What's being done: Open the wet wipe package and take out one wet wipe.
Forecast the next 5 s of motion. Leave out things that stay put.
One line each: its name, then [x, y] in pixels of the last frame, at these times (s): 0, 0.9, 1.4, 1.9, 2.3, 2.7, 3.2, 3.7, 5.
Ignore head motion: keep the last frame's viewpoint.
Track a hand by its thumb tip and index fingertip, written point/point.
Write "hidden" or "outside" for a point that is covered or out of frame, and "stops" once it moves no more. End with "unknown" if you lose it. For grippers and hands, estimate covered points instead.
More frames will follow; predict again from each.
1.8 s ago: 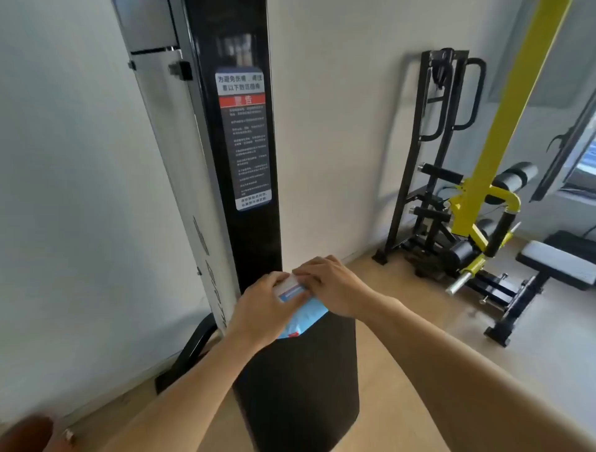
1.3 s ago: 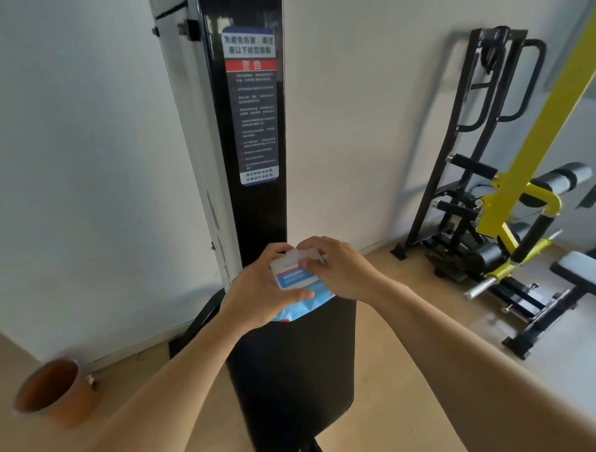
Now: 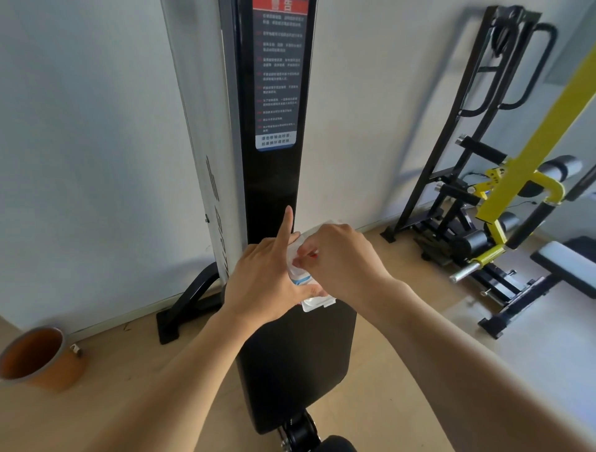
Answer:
blue and white wet wipe package: [302, 274] [313, 266] [320, 261] [309, 267] [307, 267] [314, 264] [308, 268] stops
left hand: [328, 287]/[291, 203] [328, 285]/[303, 225] [326, 286]/[320, 236] [328, 287]/[306, 232] [328, 286]/[303, 229] [326, 286]/[305, 230] [327, 288]/[308, 237] [325, 287]/[312, 242] [325, 287]/[305, 245]
right hand: [295, 253]/[297, 252] [333, 224]/[330, 233] [347, 224]/[343, 221] [307, 257]/[306, 251] [314, 258]/[312, 251] [321, 231]/[317, 239] [308, 252]/[313, 255] [317, 236]/[316, 245] [315, 237]/[313, 228]

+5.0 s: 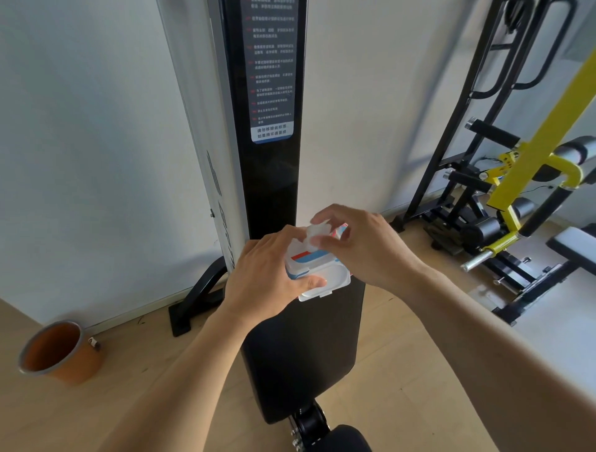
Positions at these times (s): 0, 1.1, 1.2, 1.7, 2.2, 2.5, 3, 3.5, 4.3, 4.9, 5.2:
white wet wipe: [318, 232] [330, 201] [348, 179] [383, 287] [357, 298] [366, 293] [365, 285] [364, 287] [369, 301] [376, 284] [375, 299]
left hand: [327, 281]/[305, 239] [326, 276]/[316, 244] [327, 278]/[317, 243] [327, 280]/[305, 234] [328, 284]/[302, 228] [326, 282]/[312, 237] [324, 278]/[315, 248] [334, 257]/[321, 246] [327, 269]/[303, 220] [321, 275]/[308, 234] [323, 280]/[304, 234]
right hand: [314, 230]/[312, 221] [356, 162]/[354, 165] [409, 121]/[404, 124] [324, 242]/[327, 232] [308, 233]/[310, 230] [321, 213]/[317, 232] [335, 219]/[331, 231] [336, 214]/[331, 230] [308, 236]/[310, 242] [357, 205]/[351, 204] [347, 229]/[346, 227]

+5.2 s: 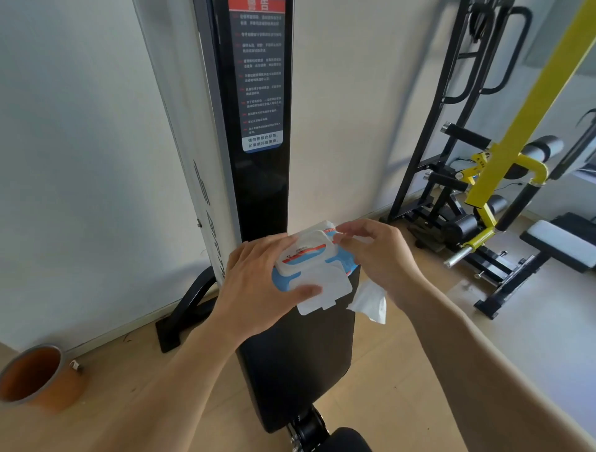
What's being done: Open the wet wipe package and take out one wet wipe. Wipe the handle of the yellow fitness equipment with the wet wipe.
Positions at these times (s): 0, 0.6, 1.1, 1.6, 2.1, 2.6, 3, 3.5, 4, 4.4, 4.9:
blue and white wet wipe package: [311, 262] [297, 256] [297, 256] [297, 256] hidden hidden hidden hidden hidden hidden hidden
white wet wipe: [370, 298] [434, 273] outside outside outside [588, 261] [575, 193] [530, 197] [520, 207] [543, 191] [528, 194]
left hand: [320, 284]/[297, 239] [466, 297]/[423, 250] outside outside outside [570, 250]/[560, 249] [556, 183]/[541, 177] [547, 179]/[533, 181] [544, 181]/[528, 180] [550, 181]/[536, 171] [548, 176]/[542, 164]
right hand: [339, 232]/[338, 230] [449, 251]/[440, 232] outside outside outside outside/[586, 261] [579, 188]/[572, 185] [525, 195]/[526, 184] [516, 204]/[515, 198] [549, 192]/[545, 175] [532, 192]/[530, 183]

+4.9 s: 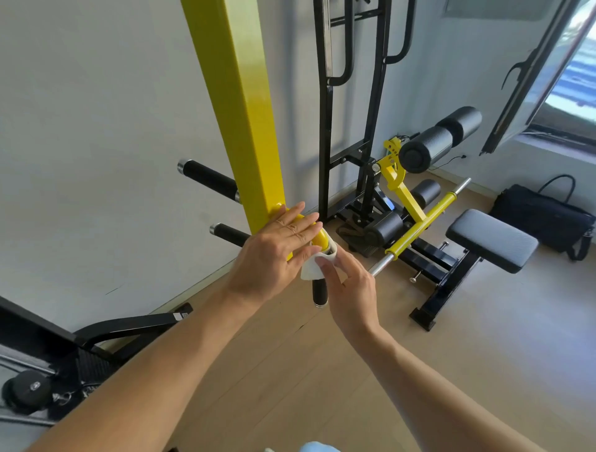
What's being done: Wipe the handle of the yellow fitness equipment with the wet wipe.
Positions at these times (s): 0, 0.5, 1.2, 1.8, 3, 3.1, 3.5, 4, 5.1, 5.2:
white wet wipe: [317, 266] [314, 275] [314, 281] [317, 263] [319, 263] [319, 279] [314, 276] [319, 292] [235, 255] [223, 245]
left hand: [317, 246]/[317, 220] [312, 253]/[317, 218] [310, 244]/[318, 217] [311, 244]/[318, 219] [310, 242]/[316, 216] [310, 241]/[317, 215] [312, 241]/[316, 215] [314, 236]/[319, 213] [220, 249]/[224, 246] [213, 237]/[213, 237]
right hand: [322, 261]/[322, 245] [315, 270]/[319, 252] [311, 279]/[316, 263] [315, 262]/[320, 243] [321, 266]/[321, 251] [321, 282]/[319, 273] [314, 275]/[317, 256] [313, 289]/[318, 284] [221, 259]/[221, 256] [210, 242]/[211, 235]

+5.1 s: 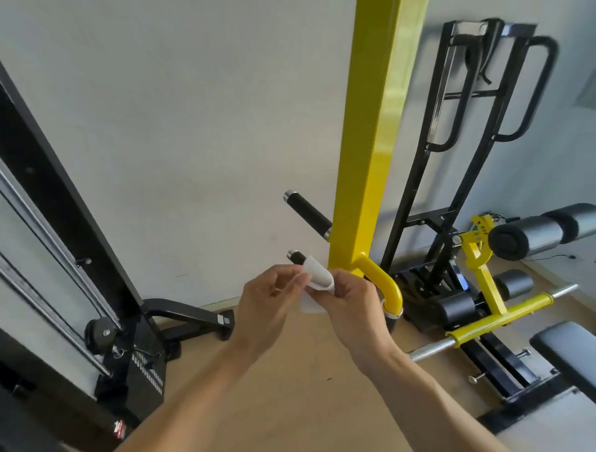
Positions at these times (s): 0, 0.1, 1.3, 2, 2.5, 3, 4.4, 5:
white wet wipe: [316, 283] [308, 271] [302, 214] [288, 213] [284, 191] [281, 200] [293, 205] [313, 222]
left hand: [306, 274]/[308, 272] [301, 261]/[300, 261] [291, 188]/[299, 191] [287, 187]/[298, 190] [279, 210]/[282, 200] [276, 207]/[284, 207] [286, 187]/[295, 187] [291, 186]/[299, 186]
right hand: [304, 283]/[306, 280] [299, 265]/[302, 259] [313, 217]/[317, 207] [288, 198]/[300, 191] [269, 176]/[281, 173] [263, 195]/[275, 184] [289, 204]/[302, 202] [317, 216]/[331, 215]

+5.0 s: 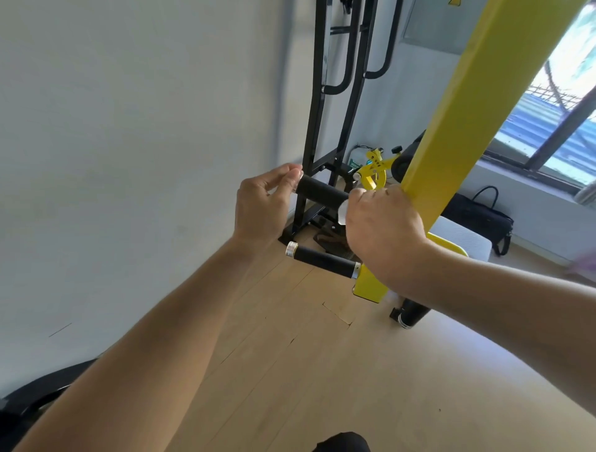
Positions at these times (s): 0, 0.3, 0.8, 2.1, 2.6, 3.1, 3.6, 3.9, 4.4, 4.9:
white wet wipe: [344, 212] [305, 178] [306, 182] [310, 251] [312, 267] [326, 236] [301, 262] [306, 261] [298, 261] [324, 265]
left hand: [296, 170]/[298, 167] [296, 171]/[305, 169] [295, 173]/[299, 168] [274, 234]/[287, 259] [301, 263]/[305, 270] [280, 258]/[278, 247] [289, 244]/[295, 241] [297, 248]/[299, 243] [296, 248]/[298, 244] [292, 246]/[294, 243]
right hand: [352, 204]/[364, 197] [299, 192]/[312, 159] [316, 196]/[320, 182] [312, 252]/[309, 254] [323, 244]/[320, 250] [328, 238]/[324, 216] [299, 272]/[309, 263] [311, 268]/[324, 268] [307, 264]/[319, 259] [329, 270]/[343, 261]

